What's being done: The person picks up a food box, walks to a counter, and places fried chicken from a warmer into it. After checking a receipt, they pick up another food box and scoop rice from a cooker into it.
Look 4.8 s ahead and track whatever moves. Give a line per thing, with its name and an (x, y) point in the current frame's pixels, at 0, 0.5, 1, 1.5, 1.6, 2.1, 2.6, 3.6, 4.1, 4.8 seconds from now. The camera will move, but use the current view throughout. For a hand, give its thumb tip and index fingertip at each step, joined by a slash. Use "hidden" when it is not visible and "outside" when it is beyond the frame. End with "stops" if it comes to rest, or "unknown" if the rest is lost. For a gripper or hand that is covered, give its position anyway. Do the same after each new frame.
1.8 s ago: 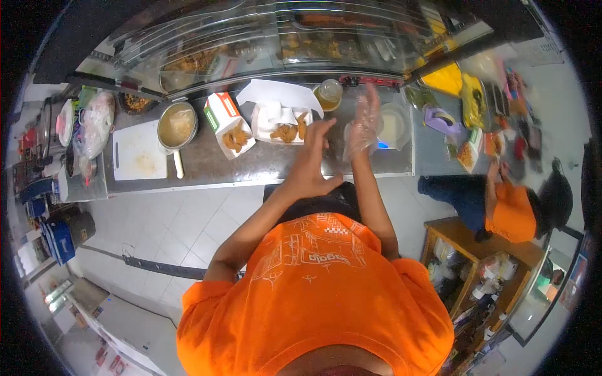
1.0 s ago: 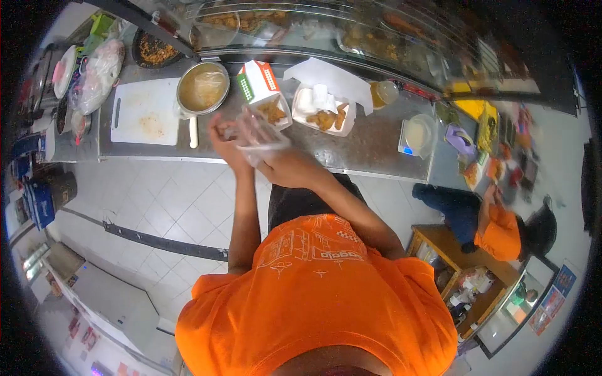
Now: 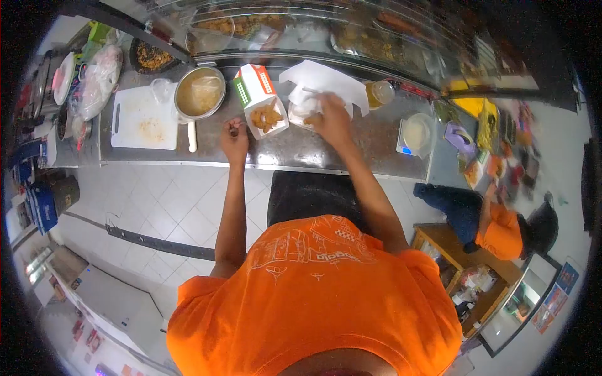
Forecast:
printed paper receipt: (306, 100) (290, 108) (281, 110) (322, 102) (330, 103) (357, 92) stops
left hand: (241, 123)/(239, 120) (285, 115)/(277, 107) (280, 101)/(273, 93) (297, 96)/(326, 85) (329, 94)/(342, 80) (373, 75)/(387, 67) (368, 71)/(385, 69) (367, 71)/(386, 65) (367, 72)/(388, 66) (374, 73)/(394, 66)
right hand: (319, 111)/(320, 100) (302, 108)/(299, 101) (291, 143)/(290, 120) (343, 131)/(340, 122) (349, 135)/(345, 124) (361, 145)/(355, 134) (358, 146)/(350, 137) (354, 154)/(348, 140) (354, 156)/(348, 142) (354, 161)/(350, 146)

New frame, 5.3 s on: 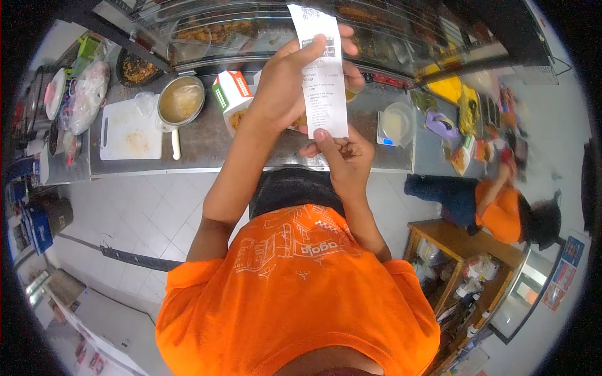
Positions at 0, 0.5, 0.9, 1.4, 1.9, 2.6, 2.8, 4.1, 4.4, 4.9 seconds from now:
printed paper receipt: (322, 72) (317, 72) (324, 71) (320, 81) (330, 86) (422, 119) (437, 127) (438, 133) (424, 148) (426, 140)
large white box of chicken and rice: (299, 122) (299, 122) (299, 122) (299, 122) (299, 122) (299, 122) (299, 122) (299, 122) (299, 122) (332, 119)
plastic cup of yellow drink: (352, 93) (352, 93) (352, 93) (352, 93) (360, 72) (461, 131) (485, 152) (490, 154) stops
left hand: (326, 37)/(348, 33) (323, 41)/(346, 34) (328, 36)/(349, 32) (327, 60)/(337, 56) (330, 65)/(338, 62) (424, 101)/(422, 96) (440, 107)/(436, 104) (440, 121)/(437, 121) (421, 132)/(424, 131) (410, 119)/(432, 98)
right hand: (319, 132)/(315, 120) (317, 133)/(313, 120) (321, 130)/(316, 118) (343, 128)/(337, 118) (352, 82)/(368, 64) (472, 129)/(468, 123) (485, 147)/(489, 148) (493, 168)/(486, 164) (467, 144)/(459, 145) (335, 129)/(334, 129)

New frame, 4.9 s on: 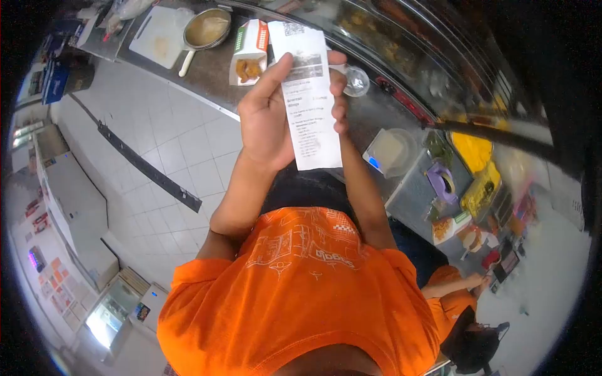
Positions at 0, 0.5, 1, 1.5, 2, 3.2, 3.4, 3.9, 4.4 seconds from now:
printed paper receipt: (307, 96) (231, 27) (206, 25) (173, 44) (174, 45) (257, 26) (275, 46) (315, 116) hidden
large white box of chicken and rice: (323, 87) (337, 108) (348, 116) (351, 117) (351, 117) (351, 117) (351, 117) (351, 117) (343, 122)
left hand: (282, 58)/(343, 57) (218, 7)/outside (190, 7)/outside (157, 28)/(187, 9) (157, 29)/(191, 9) outside (258, 16)/(309, 19) (317, 124)/(332, 120) (240, 183)/(245, 172)
right hand: (311, 103)/(314, 105) (343, 125)/(346, 131) (333, 110)/(334, 124) (254, 70)/(260, 72) (280, 85)/(288, 87) (334, 152)/(328, 133) (324, 142)/(316, 120) (337, 165)/(326, 149) (355, 136)/(360, 125)

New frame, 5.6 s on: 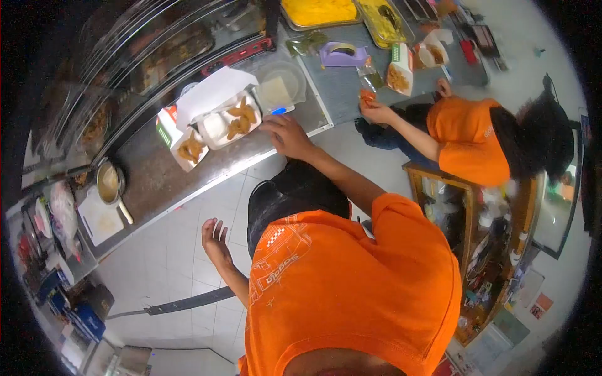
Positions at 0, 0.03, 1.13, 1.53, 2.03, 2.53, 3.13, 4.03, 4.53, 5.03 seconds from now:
left hand: (206, 225)/(210, 218) (208, 221)/(212, 215) (447, 144)/(448, 106) (314, 141)/(297, 119) (178, 284)/(187, 285) (136, 331)/(143, 329) (191, 329)/(193, 328) (100, 325)/(99, 324) (92, 319)/(92, 318) (51, 295)/(51, 294)
right hand: (274, 134)/(262, 127) (279, 135)/(269, 128) (348, 164)/(345, 161) (349, 167)/(347, 164) (294, 188)/(293, 185) (227, 226)/(231, 223) (107, 287)/(108, 285) (77, 298)/(78, 296) (63, 305)/(63, 304) (33, 280)/(31, 278)

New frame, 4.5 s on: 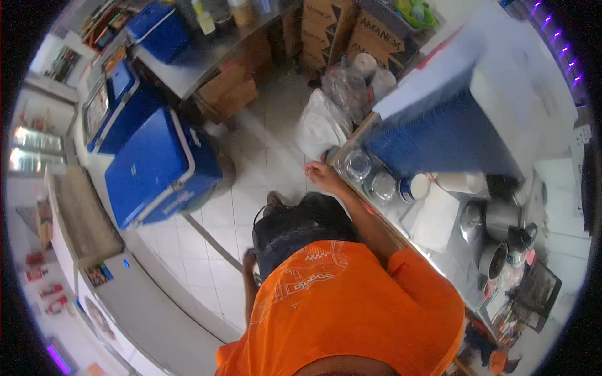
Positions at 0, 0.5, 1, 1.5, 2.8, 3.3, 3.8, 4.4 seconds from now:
empty orange box with white interior: hidden (427, 37) (423, 62) (434, 57) (398, 234) (470, 257) (504, 261) (505, 261)
steel rice cooker lid: (508, 221) (508, 221) (508, 221) (508, 221) (508, 221) (508, 221) (534, 206) (559, 176)
left hand: (254, 252)/(255, 250) (260, 61)/(263, 61) (371, 23)/(374, 27) (435, 31)/(437, 36) (388, 237)/(429, 229) (526, 241)/(528, 231) (552, 233)/(559, 221) (579, 216)/(581, 206)
right hand: (307, 172)/(305, 168) (392, 13)/(401, 12) (427, 41)/(427, 48) (438, 48)/(439, 52) (421, 235)/(424, 233) (471, 250)/(473, 249) (523, 257)/(520, 254) (520, 222)/(520, 219)

